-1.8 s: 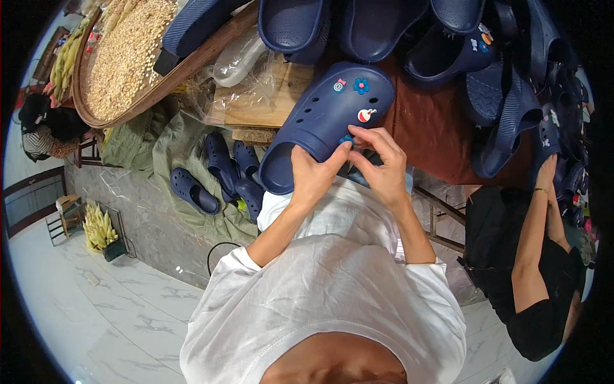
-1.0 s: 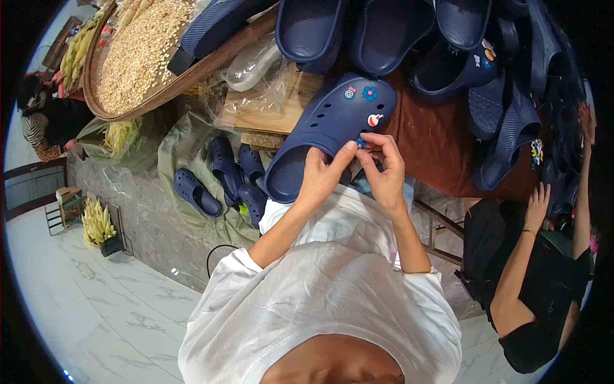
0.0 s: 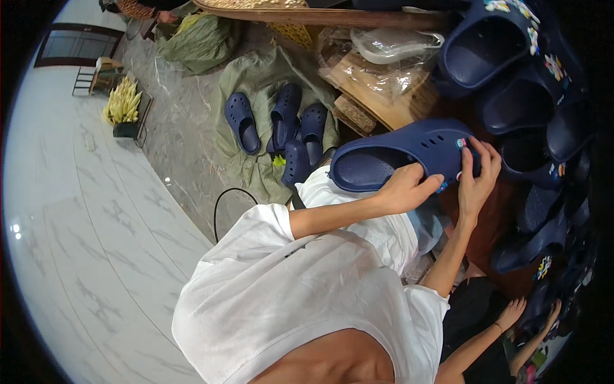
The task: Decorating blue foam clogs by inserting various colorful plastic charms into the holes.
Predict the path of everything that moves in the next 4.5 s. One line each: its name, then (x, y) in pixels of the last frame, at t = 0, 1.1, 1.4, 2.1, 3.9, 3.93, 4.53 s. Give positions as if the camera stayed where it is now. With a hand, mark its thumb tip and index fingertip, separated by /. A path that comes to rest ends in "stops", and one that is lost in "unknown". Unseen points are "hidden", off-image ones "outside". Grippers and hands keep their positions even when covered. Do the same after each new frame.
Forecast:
navy clog with flower and cup charms: (408, 154) (379, 42) (429, 28) (435, 38) (423, 46) stops
plain navy clog: (296, 163) hidden hidden hidden (297, 180) (296, 180) (284, 136)
left hand: (438, 175)/(429, 181) (329, 52)/(351, 44) (393, 32)/(403, 27) (380, 42)/(394, 40) (309, 170)/(291, 149) (308, 173)/(291, 152) (289, 115)/(273, 101)
right hand: (468, 150)/(473, 141) (449, 174)/(452, 166) (448, 173)/(450, 165) (447, 158)/(451, 148) (474, 170)/(476, 165) stops

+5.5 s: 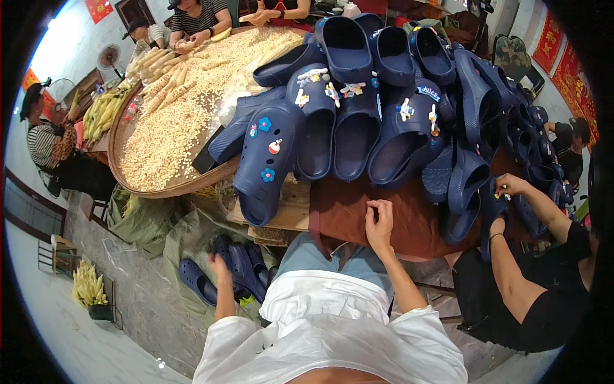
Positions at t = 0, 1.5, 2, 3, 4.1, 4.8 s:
navy clog with flower and cup charms: (268, 158) (265, 160) (209, 199) (209, 217) (212, 267) (212, 267)
navy clog with white cartoon charms: (314, 117) (312, 120) (300, 153) (272, 193) (274, 191) (273, 178)
left hand: (218, 252)/(215, 250) (248, 182)/(254, 170) (195, 218)/(198, 209) (201, 233)/(201, 226) (236, 225)/(237, 216) (264, 191)/(268, 190)
right hand: (371, 209)/(372, 205) (327, 117)/(338, 106) (315, 152)/(315, 139) (281, 207)/(291, 182) (302, 197)/(307, 182) (349, 151)/(364, 137)

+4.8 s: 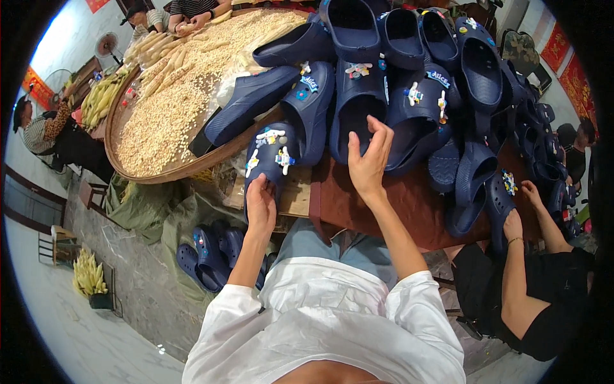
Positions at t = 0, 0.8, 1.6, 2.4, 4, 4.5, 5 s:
navy clog with white cartoon charms: (270, 161) (264, 171) (213, 200) (205, 229) (223, 252) stops
navy clog with Alice banner: (350, 27) (354, 31) (279, 151) (279, 173) (281, 167) stops
left hand: (260, 175)/(264, 173) (254, 185)/(257, 177) (204, 214)/(206, 210) (200, 234)/(204, 239) (274, 199)/(270, 190) (269, 190)/(270, 178) (262, 176)/(278, 165)
right hand: (352, 134)/(368, 119) (349, 69)/(352, 52) (282, 230)/(281, 227) (306, 201)/(304, 190) unknown

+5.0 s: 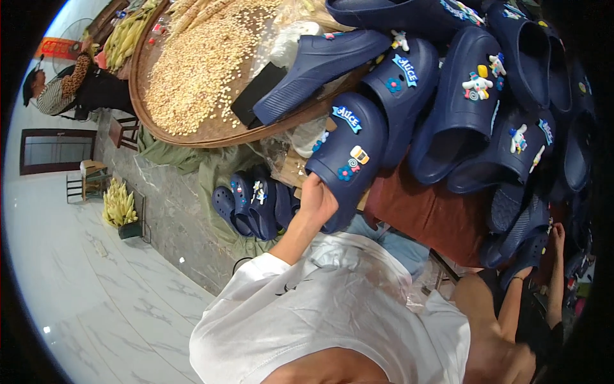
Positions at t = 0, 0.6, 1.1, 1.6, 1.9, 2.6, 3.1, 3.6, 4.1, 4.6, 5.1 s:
navy clog with Alice banner: (346, 156) (335, 167) (363, 218) (370, 203) (369, 209) (370, 207) (367, 207) (368, 203) (370, 205) stops
white and orange charm: (360, 155) (363, 181) (393, 233) (410, 222) (420, 216) (439, 202) stops
blue flower charm: (344, 174) (344, 174) (344, 174) (344, 174) (344, 174) (344, 174) (392, 228) (412, 223) (429, 219) (445, 215) (445, 215)
small pink lollipop charm: (354, 165) (354, 165) (354, 165) (354, 165) (354, 165) (354, 165) (354, 165) (354, 165) (354, 165) (400, 191) (434, 213)
left hand: (323, 161)/(344, 149) (334, 172)/(354, 164) (361, 208)/(367, 201) (371, 198)/(380, 193) (388, 206)/(389, 202) (390, 205)/(382, 190) (383, 200)/(382, 198) (384, 196)/(367, 213) (390, 202)/(384, 192) stops

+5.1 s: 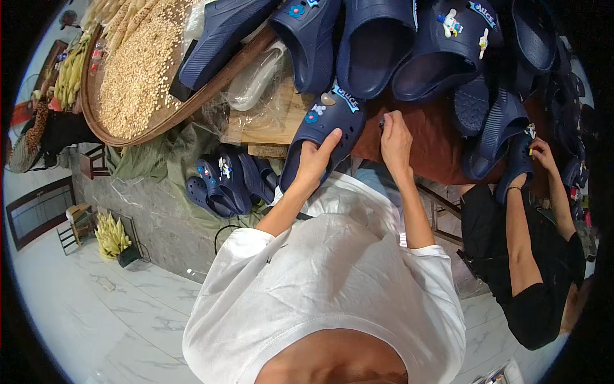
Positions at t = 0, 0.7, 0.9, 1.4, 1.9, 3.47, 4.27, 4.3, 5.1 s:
navy clog with Alice banner: (323, 136) (324, 141) (322, 143) (322, 139) (322, 142) (324, 138) (318, 152) stops
small pink lollipop charm: (383, 122) hidden hidden hidden hidden hidden (393, 107) stops
blue flower charm: (312, 117) (312, 117) (315, 130) (322, 120) (394, 121) hidden (402, 123) stops
brown charm: (328, 99) (328, 99) (328, 99) (328, 99) (328, 99) (328, 99) (319, 107) (320, 107) (349, 110)
left hand: (336, 132)/(332, 124) (306, 128)/(318, 123) (307, 133)/(318, 127) (307, 129)/(317, 123) (314, 126)/(326, 116) (317, 132)/(324, 124) (322, 126)/(310, 109) (323, 126)/(312, 109) (326, 122)/(319, 115)
right hand: (386, 116)/(387, 118) (322, 129)/(326, 115) (319, 135)/(321, 122) (326, 119)/(326, 119) (390, 124)/(395, 116) (369, 103)/(370, 96) (330, 113)/(325, 100) (331, 113)/(326, 100) (334, 110)/(340, 106)

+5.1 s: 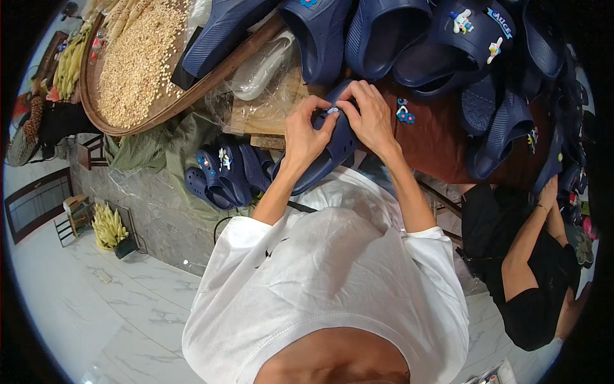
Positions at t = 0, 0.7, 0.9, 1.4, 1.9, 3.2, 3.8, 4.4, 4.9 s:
navy clog with Alice banner: (328, 142) (335, 136) (335, 136) (335, 138) (335, 140) (338, 140) (339, 141) (342, 139) (338, 135)
brown charm: (360, 103) (383, 108) hidden hidden hidden hidden hidden hidden hidden
blue Alice banner charm: (355, 100) (355, 100) (355, 100) (355, 100) (355, 95) (356, 95) (355, 94) (356, 98) (387, 100)
left hand: (334, 115)/(326, 107) (335, 112)/(323, 98) (337, 112)/(321, 99) (336, 108)/(322, 103) (340, 110)/(331, 108) (340, 111)/(339, 107) (339, 110)/(339, 106) (341, 112)/(341, 106) (335, 106)/(334, 102)
right hand: (342, 102)/(349, 99) (385, 106)/(388, 104) (392, 111)/(395, 107) (350, 119)/(356, 107) (353, 118)/(359, 106) (352, 100)/(364, 94) (354, 100)/(365, 93) (355, 103)/(363, 96) (386, 106)/(393, 102)

